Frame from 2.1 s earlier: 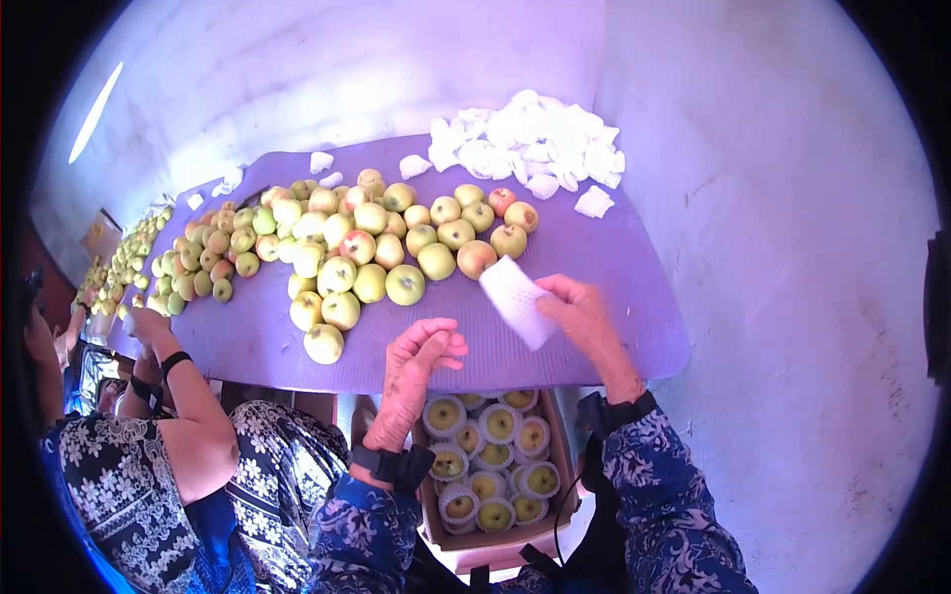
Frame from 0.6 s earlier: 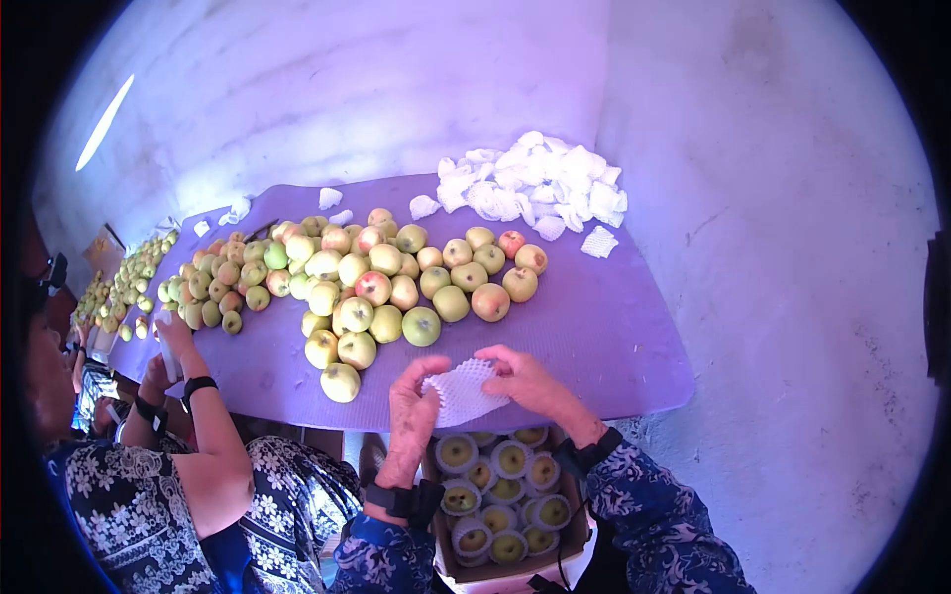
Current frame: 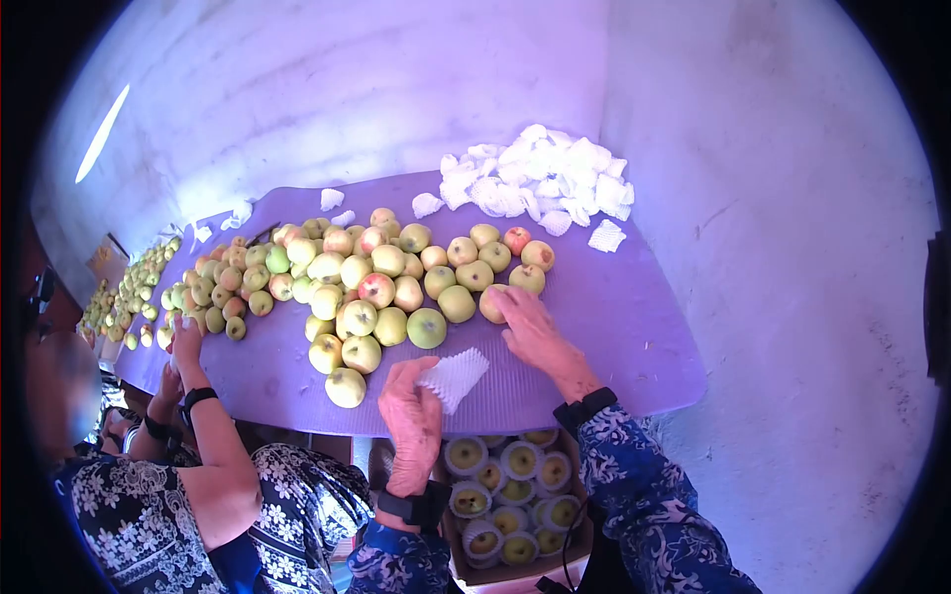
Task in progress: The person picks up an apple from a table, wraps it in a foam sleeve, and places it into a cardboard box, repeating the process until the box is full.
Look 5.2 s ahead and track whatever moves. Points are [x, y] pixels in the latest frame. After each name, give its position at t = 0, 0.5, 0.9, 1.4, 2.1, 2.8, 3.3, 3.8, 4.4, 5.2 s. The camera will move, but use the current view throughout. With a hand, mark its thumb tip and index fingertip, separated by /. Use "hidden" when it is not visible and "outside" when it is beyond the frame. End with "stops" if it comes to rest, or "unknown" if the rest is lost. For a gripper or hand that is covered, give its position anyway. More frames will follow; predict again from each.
white foam sleeve: [455, 379] [455, 385] [459, 375] [483, 382] [472, 346] [471, 337] [472, 358] [476, 358] [485, 361] [490, 364]
yellow blushed apple: [495, 304] [501, 310] [516, 318] [541, 333] [464, 433] [483, 393] [501, 368] [505, 367] [500, 374] [485, 374]
left hand: [423, 389]/[432, 362] [430, 388]/[432, 375] [440, 380]/[440, 365] [472, 377]/[461, 374] [470, 370]/[451, 371] [471, 368]/[458, 359] [465, 371]/[467, 378] [482, 383]/[468, 378] [502, 388]/[477, 360] [491, 378]/[471, 360]
right hand: [509, 334]/[495, 294] [515, 327]/[499, 292] [520, 323]/[528, 304] [565, 324]/[538, 313] [484, 454]/[466, 394] [502, 402]/[481, 367] [516, 381]/[508, 347] [511, 384]/[517, 342] [502, 396]/[516, 349] [497, 394]/[505, 352]

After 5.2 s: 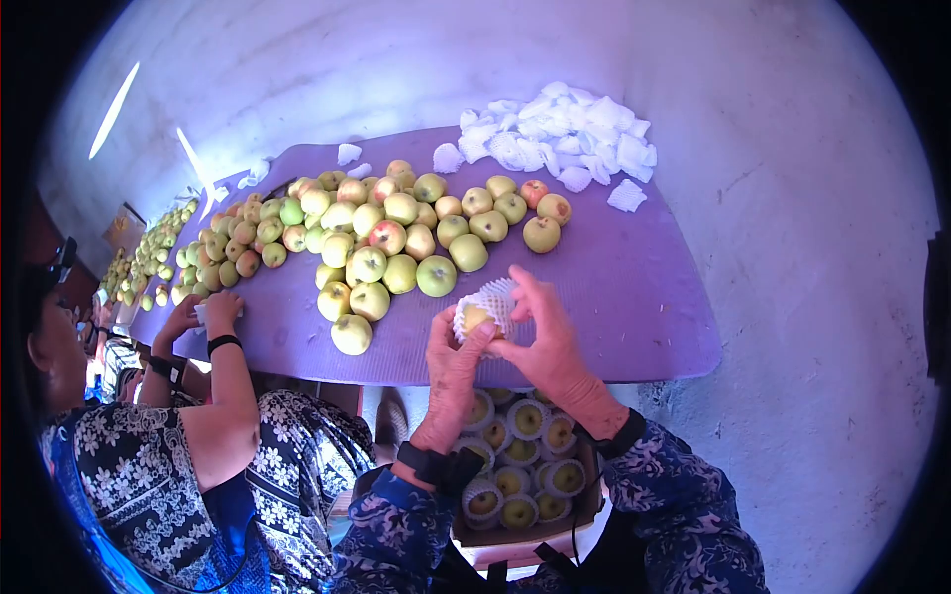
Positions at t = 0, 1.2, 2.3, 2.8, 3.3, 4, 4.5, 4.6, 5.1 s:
white foam sleeve: [489, 309] [474, 313] [476, 345] [459, 330] [474, 333] [508, 351] stops
yellow blushed apple: [483, 319] [479, 329] [475, 347] [459, 333] [471, 336] [512, 353] [518, 360] [517, 362] [521, 352]
left hand: [489, 324]/[471, 306] [444, 309]/[483, 300] [443, 318]/[487, 308] [422, 312]/[464, 302] [429, 309]/[458, 302] [482, 318]/[498, 319] [472, 314]/[512, 320] [470, 314]/[515, 325] [483, 313]/[522, 319]
right hand: [494, 340]/[503, 297] [496, 352]/[491, 302] [471, 379]/[483, 314] [459, 380]/[485, 301] [500, 380]/[496, 365] [514, 379]/[509, 327] [510, 386]/[510, 326] [508, 388]/[508, 326] [513, 386]/[518, 315]

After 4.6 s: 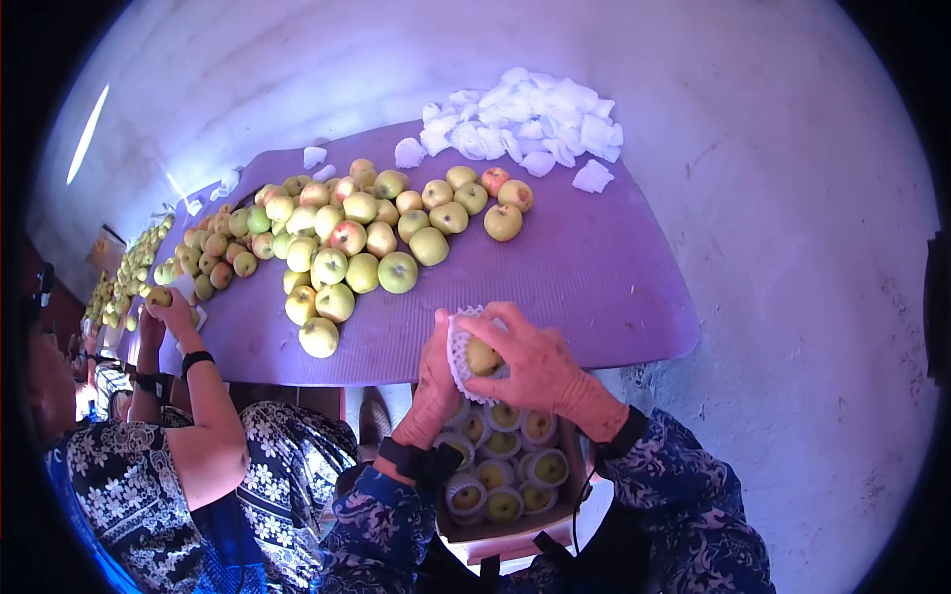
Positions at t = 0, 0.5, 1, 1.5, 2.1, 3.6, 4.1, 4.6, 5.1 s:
white foam sleeve: [474, 356] [474, 351] [463, 328] [480, 323] [464, 347] [474, 362] [465, 352] [470, 365] [455, 393]
yellow blushed apple: [481, 356] [483, 346] [463, 322] [480, 320] [464, 348] [475, 362] [465, 352] [469, 363] [455, 392]
left hand: [430, 311]/[479, 318] [441, 308]/[485, 311] [407, 306]/[464, 293] [440, 313]/[467, 302] [473, 340]/[462, 316] [472, 358]/[477, 315] [457, 346]/[459, 313] [469, 358]/[467, 325] [456, 390]/[450, 350]
right hand: [472, 385]/[466, 321] [477, 383]/[477, 309] [473, 360]/[493, 286] [483, 344]/[500, 284] [481, 358]/[460, 314] [470, 409]/[467, 314] [487, 391]/[488, 302] [477, 378]/[474, 338] [467, 400]/[465, 366]

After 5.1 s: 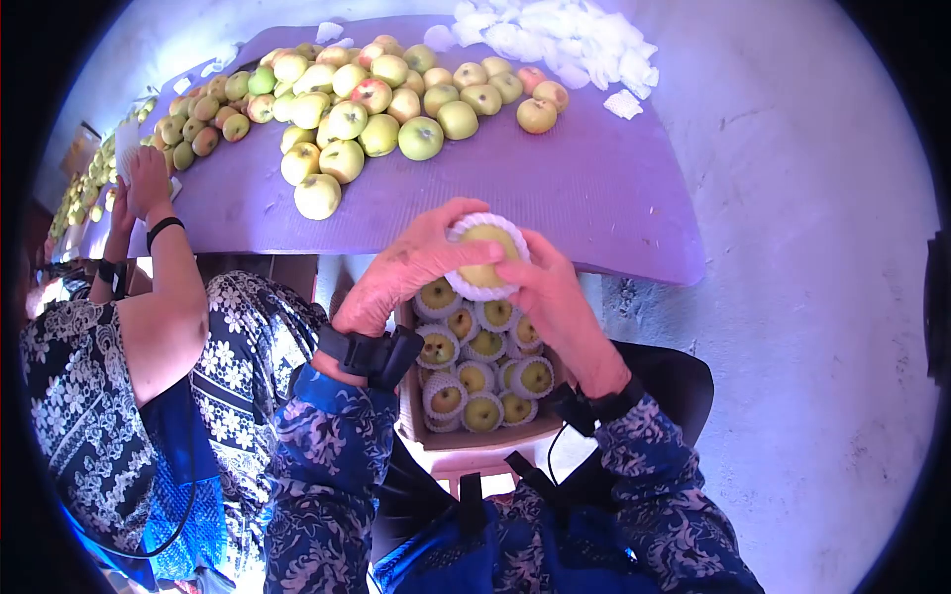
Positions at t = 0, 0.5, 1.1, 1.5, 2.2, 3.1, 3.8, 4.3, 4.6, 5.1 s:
white foam sleeve: [486, 257] [497, 354] [489, 360] [487, 360] [486, 360] [470, 375] [470, 373] hidden hidden hidden
yellow blushed apple: [486, 255] [497, 352] [489, 360] [487, 360] [489, 360] [471, 375] [472, 373] hidden hidden hidden
left hand: [498, 247]/[482, 212] [480, 217]/[490, 208] [498, 269]/[496, 256] [501, 278]/[494, 264] [509, 278]/[501, 259] [492, 271]/[485, 247] [504, 250]/[502, 228] [462, 189]/[462, 177] [385, 163]/[388, 158] [392, 162]/[396, 159]
right hand: [504, 263]/[497, 232] [505, 356]/[510, 337] [492, 363]/[500, 344] [492, 365]/[497, 340] [498, 361]/[503, 343] [489, 372]/[482, 346] [484, 369]/[479, 348] [473, 342]/[476, 319] [450, 199]/[453, 154] [422, 159]/[423, 106]

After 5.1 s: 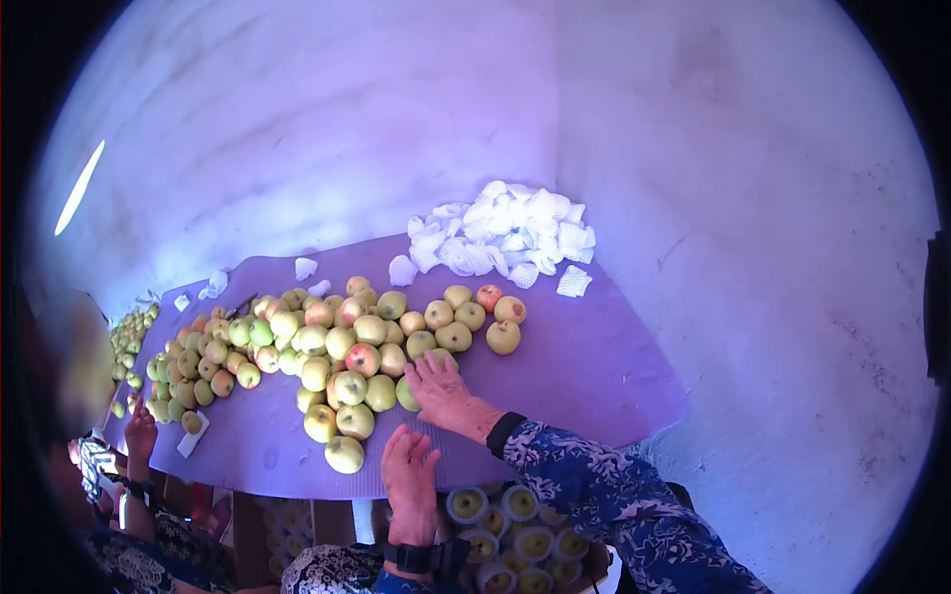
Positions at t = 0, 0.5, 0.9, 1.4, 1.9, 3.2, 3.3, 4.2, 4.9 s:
white foam sleeve: hidden hidden hidden hidden hidden [580, 344] [578, 345] [508, 391] [478, 437]
handful of white foam sleeves: hidden hidden hidden [546, 249] [542, 255] [563, 317] [565, 326] stops
left hand: [403, 437]/[405, 427] [441, 433]/[444, 425] [447, 425]/[452, 420] [463, 411]/[469, 407] [467, 411]/[472, 407] [494, 441]/[502, 438] [494, 439]/[502, 436] [503, 431]/[491, 417] [477, 440]/[467, 433]
right hand: [424, 413]/[411, 366] [458, 350]/[457, 299] [531, 297]/[545, 242] [526, 277]/[535, 228] [535, 262]/[538, 253] [580, 348]/[579, 335] [578, 349]/[579, 336] [527, 390]/[520, 374] [488, 431]/[474, 414]

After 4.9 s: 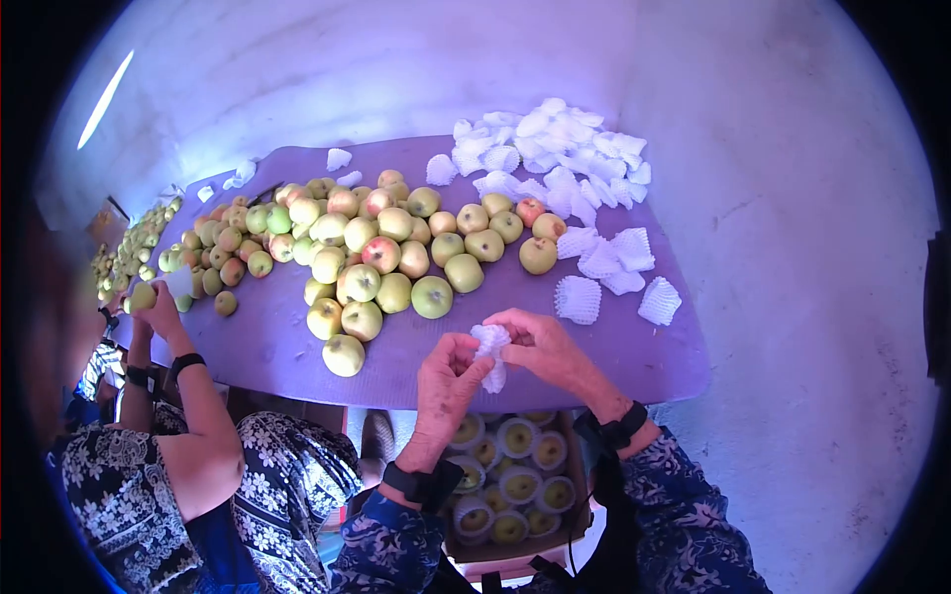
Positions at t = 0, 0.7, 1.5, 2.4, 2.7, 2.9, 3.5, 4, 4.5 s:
green apple: [431, 297] [431, 297] [457, 297] [539, 308] [526, 304] [518, 307] [508, 347] [524, 348] [521, 363]
white foam sleeve: [490, 355] [440, 379] [426, 374] [484, 338] [489, 345] [494, 359] [513, 385] [506, 360] [498, 334]
left hand: [488, 358]/[479, 349] [429, 365]/[420, 357] [415, 363]/[406, 358] [477, 325]/[465, 316] [478, 333]/[462, 332] [482, 348]/[466, 345] [496, 354]/[475, 348] [498, 350]/[482, 346] [499, 336]/[491, 336]
right hand: [502, 350]/[491, 328] [462, 329]/[460, 308] [455, 314]/[461, 275] [555, 317]/[537, 287] [539, 316]/[529, 280] [540, 318]/[522, 278] [522, 375]/[511, 313] [528, 381]/[526, 318] [536, 389]/[521, 332]

